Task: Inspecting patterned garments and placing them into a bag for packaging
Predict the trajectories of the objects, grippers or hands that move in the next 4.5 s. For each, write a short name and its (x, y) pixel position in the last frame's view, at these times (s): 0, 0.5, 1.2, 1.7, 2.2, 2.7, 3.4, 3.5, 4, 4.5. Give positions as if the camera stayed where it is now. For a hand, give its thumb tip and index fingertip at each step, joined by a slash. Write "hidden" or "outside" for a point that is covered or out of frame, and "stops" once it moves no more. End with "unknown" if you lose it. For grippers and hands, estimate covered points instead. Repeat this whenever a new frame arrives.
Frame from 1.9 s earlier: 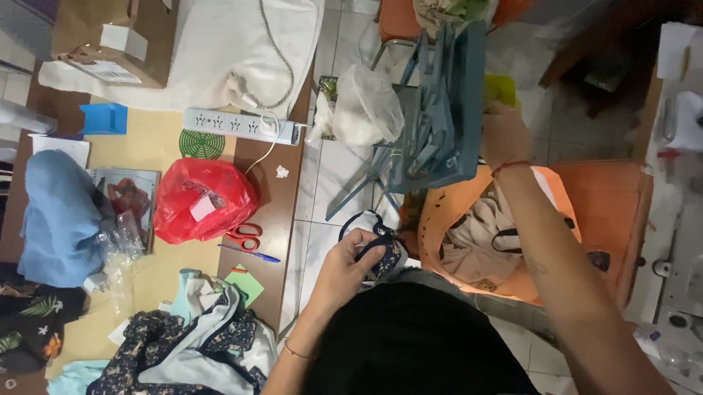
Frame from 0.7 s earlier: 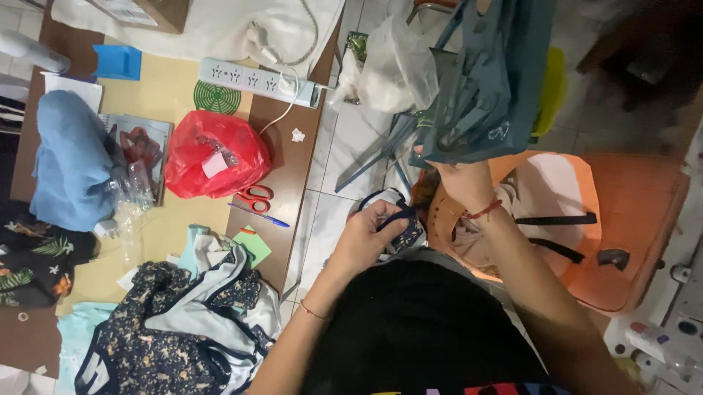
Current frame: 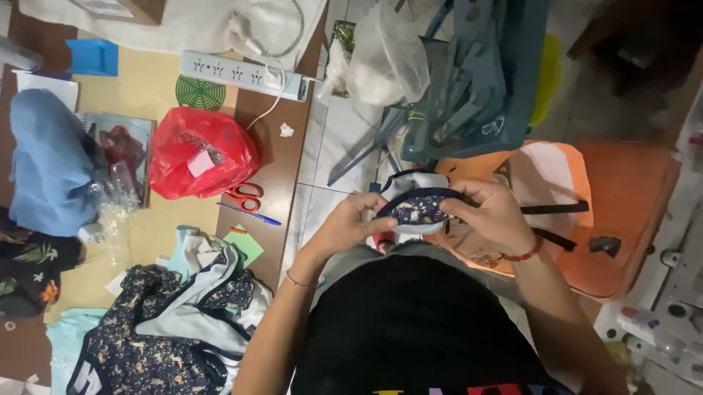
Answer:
navy patterned baby garment with white lining: (415, 206) (412, 206) (406, 166) (399, 157) (402, 173) (416, 193) (393, 188) (389, 194) (411, 226) (420, 223)
left hand: (397, 231)/(389, 220) (408, 189)/(410, 188) (403, 151)/(400, 153) (399, 151)/(398, 153) (399, 150)/(396, 153) (407, 184)/(406, 177) (421, 211)/(411, 219) (416, 213)/(417, 214) (413, 216)/(417, 211) (419, 216)/(423, 209)
right hand: (438, 201)/(445, 207) (430, 185)/(427, 187) (418, 142)/(428, 126) (419, 135)/(433, 119) (421, 144)/(438, 124) (427, 196)/(433, 168) (454, 108)/(458, 104) (453, 111)/(456, 109) (424, 158)/(425, 147) (426, 159)/(422, 148)

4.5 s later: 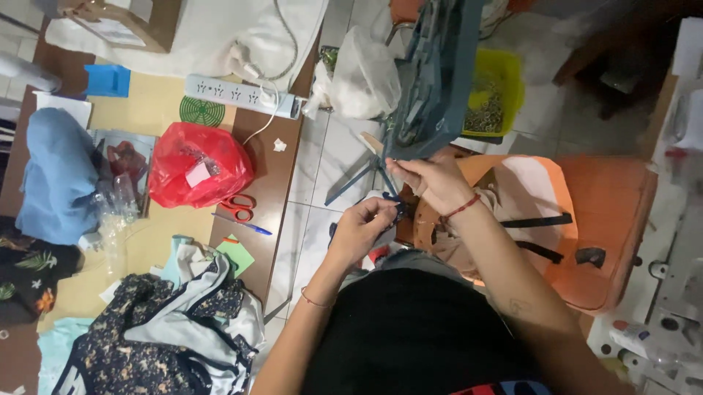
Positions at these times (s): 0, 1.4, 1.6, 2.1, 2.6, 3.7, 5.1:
navy patterned baby garment with white lining: (395, 219) (396, 216) (393, 217) (391, 218) (390, 212) (390, 206) (384, 159)
left hand: (395, 212)/(399, 206) (393, 210)/(399, 206) (392, 209)/(398, 205) (393, 208)/(398, 204) (392, 206)/(399, 199) (390, 196)/(393, 192) (378, 155)/(379, 157)
right hand: (402, 162)/(399, 151) (491, 100)/(494, 97) (493, 99)/(498, 97) (492, 99)/(494, 98) (471, 131)/(470, 135) (405, 187)/(399, 194) (397, 156)/(406, 139)

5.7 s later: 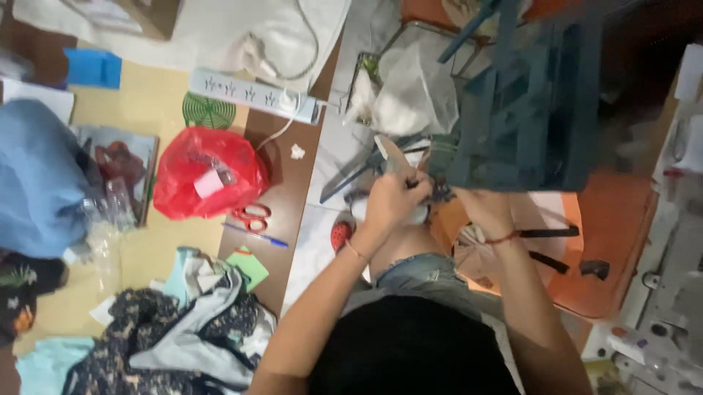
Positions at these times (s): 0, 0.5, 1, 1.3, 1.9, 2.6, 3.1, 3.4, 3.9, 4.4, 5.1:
navy patterned baby garment with white lining: (435, 191) (441, 201) (393, 285) (387, 316) (320, 372) (186, 326) (194, 331) (191, 331) (131, 350) stops
beige cloth bundle: (475, 250) (475, 250) (475, 250) (475, 250) (475, 250) (475, 250) (475, 250) (475, 250) (475, 250) (475, 250) (489, 238)
left hand: (427, 186)/(424, 185) (427, 229)/(433, 216) outside/(337, 377) outside outside outside outside outside outside (446, 357)/(450, 350) (467, 263)/(451, 246)
right hand: (447, 183)/(461, 160) (452, 239)/(445, 231) (426, 383)/(420, 350) outside outside outside outside/(217, 388) outside/(266, 385) (385, 377)/(382, 370) (515, 282)/(511, 275) (493, 235)/(499, 206)

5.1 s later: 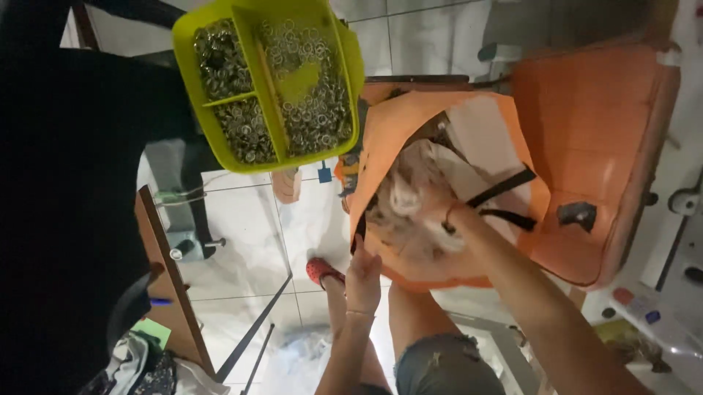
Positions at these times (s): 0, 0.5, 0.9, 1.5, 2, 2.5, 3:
orange tote bag with black handles: (448, 191) (445, 188) (425, 193) (426, 197) (423, 197) (423, 196) (421, 192)
beige cloth bundle: (417, 200) (420, 197) (411, 239) (405, 234) stops
dark patterned garment: hidden hidden (433, 164) (433, 156) (430, 168) (434, 164) (423, 184)
left hand: (376, 255)/(356, 235) (371, 257)/(358, 233) (377, 262)/(365, 234) (368, 263)/(359, 233) (369, 265)/(360, 236) (370, 262)/(362, 240) (385, 271)/(369, 239)
right hand: (400, 211)/(411, 159) (409, 159)/(442, 146) (402, 228)/(406, 231) (430, 178)/(429, 154) (428, 213)/(424, 206) (425, 192)/(422, 185) (427, 215)/(429, 206)

